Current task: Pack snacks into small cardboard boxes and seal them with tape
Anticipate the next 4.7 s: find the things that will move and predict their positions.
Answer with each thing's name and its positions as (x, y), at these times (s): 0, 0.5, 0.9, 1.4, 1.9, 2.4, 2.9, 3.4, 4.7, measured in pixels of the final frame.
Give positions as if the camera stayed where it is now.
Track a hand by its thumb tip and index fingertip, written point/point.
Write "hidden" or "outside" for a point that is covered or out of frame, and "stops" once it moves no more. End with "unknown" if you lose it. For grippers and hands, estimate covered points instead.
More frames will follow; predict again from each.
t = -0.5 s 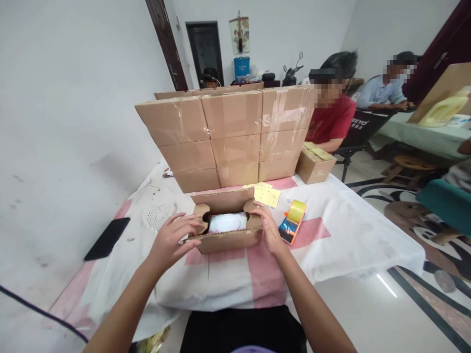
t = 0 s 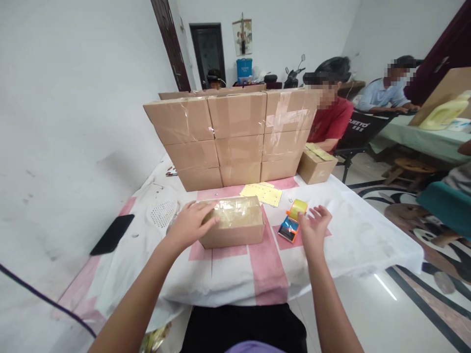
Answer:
orange and blue tape dispenser: (293, 221) (290, 222) (289, 237) (292, 239) (288, 251) (283, 247) (281, 254) (297, 250) (297, 231)
left hand: (218, 217)/(218, 202) (227, 233)/(229, 215) (246, 235)/(241, 215) (290, 282)/(294, 301) (274, 304)/(275, 311) (265, 312)/(259, 335) (270, 304)/(263, 328) (273, 336)/(269, 352) (234, 290)/(233, 272)
right hand: (297, 212)/(313, 206) (290, 216)/(290, 211) (305, 228)/(291, 220) (317, 235)/(298, 237) (320, 238)/(305, 241) (294, 250)/(285, 250) (309, 239)/(302, 247) (308, 256)/(299, 246) (308, 232)/(306, 231)

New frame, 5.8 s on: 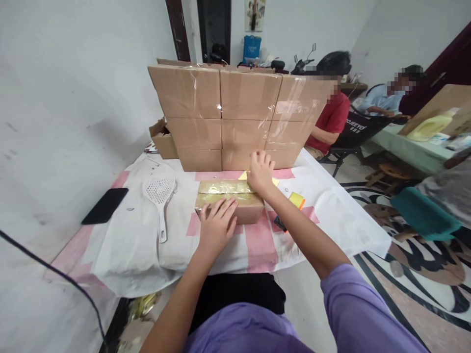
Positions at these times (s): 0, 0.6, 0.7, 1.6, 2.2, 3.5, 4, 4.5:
small cardboard box with glossy yellowish tape: (230, 201) (225, 202) (231, 191) (314, 161) stops
small cardboard box with torn corrugated flap: (164, 139) (164, 139) (164, 139) (164, 139) (164, 139) (113, 131) (210, 216) (217, 207)
white snack bag with brown squares: hidden hidden hidden (152, 146) (152, 146) hidden (219, 188) (227, 179)
left hand: (235, 217)/(240, 203) (208, 207)/(202, 204) (212, 197)/(205, 193) (221, 191)/(217, 199) (143, 146)/(141, 147) (95, 137)/(97, 138) unknown
right hand: (245, 170)/(249, 161) (248, 226)/(264, 184) (259, 223)/(277, 180) (307, 162)/(330, 156) (153, 156)/(171, 144) (127, 155)/(133, 149) (194, 253)/(183, 243) (227, 244)/(224, 248)

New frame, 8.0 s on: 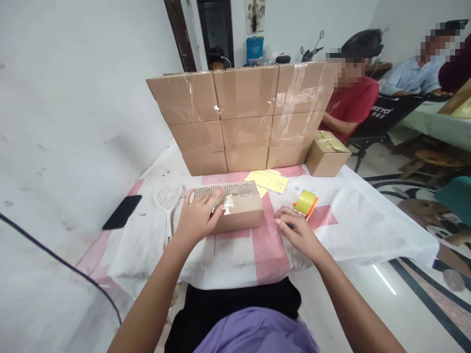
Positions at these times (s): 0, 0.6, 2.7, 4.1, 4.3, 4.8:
orange and blue tape dispenser: (303, 208) (297, 209) hidden (291, 203) stops
left hand: (220, 205)/(225, 189) (233, 216)/(228, 204) (216, 256)/(216, 260) (231, 215)/(216, 187) (229, 218)/(224, 196) (229, 221)/(230, 208)
right hand: (276, 218)/(282, 231) (291, 204)/(293, 199) unknown

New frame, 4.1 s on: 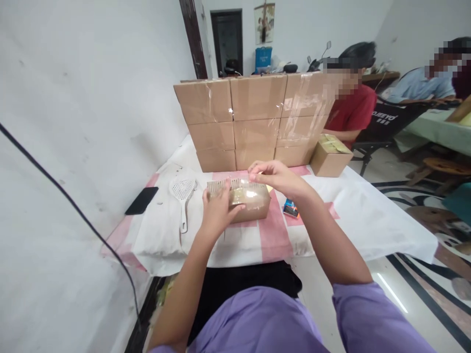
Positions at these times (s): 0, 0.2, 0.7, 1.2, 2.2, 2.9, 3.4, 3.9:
small cardboard box with torn corrugated flap: (241, 200) (239, 199) (238, 200) (235, 204) (210, 213) (348, 179) (341, 170) (339, 166)
left hand: (241, 201)/(229, 177) (240, 204)/(236, 185) (239, 207)/(241, 196) (234, 217)/(237, 207) (187, 204)/(192, 197) (293, 205)/(282, 215) (262, 203)/(250, 213) (208, 195)/(210, 200)
right hand: (247, 177)/(249, 184) (236, 182)/(238, 184) (248, 182)/(250, 176) (256, 230)/(270, 189) (235, 262)/(251, 207) (346, 204)/(407, 194) (335, 187)/(380, 176) (318, 158)/(320, 161)

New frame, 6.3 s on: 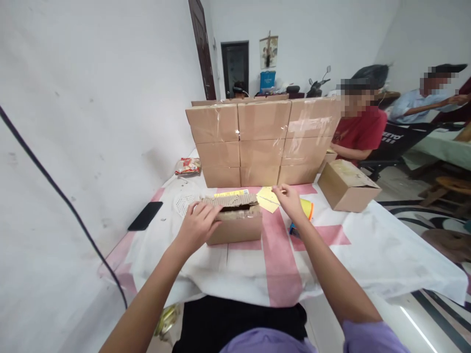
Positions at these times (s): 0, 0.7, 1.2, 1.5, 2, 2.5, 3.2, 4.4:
small cardboard box with worn taped flaps: (233, 219) (223, 227) (218, 221) (218, 231) (220, 223) (227, 219) (230, 222) (230, 222)
yellow snack carton: (231, 193) (231, 179) (231, 169) (217, 209) (217, 212) (227, 217) (233, 212) hidden
left hand: (220, 222)/(223, 212) (216, 218)/(218, 208) (200, 216)/(205, 207) (203, 214)/(205, 207) (197, 208)/(202, 201) (193, 199)/(198, 194) (209, 207)/(208, 198) (213, 202)/(207, 190)
right hand: (272, 188)/(271, 195) (244, 200)/(240, 196) (246, 184)/(249, 173) (239, 219)/(234, 203) (242, 217)/(239, 214) (238, 219)/(236, 214) (251, 205)/(248, 199) (277, 226)/(281, 208)

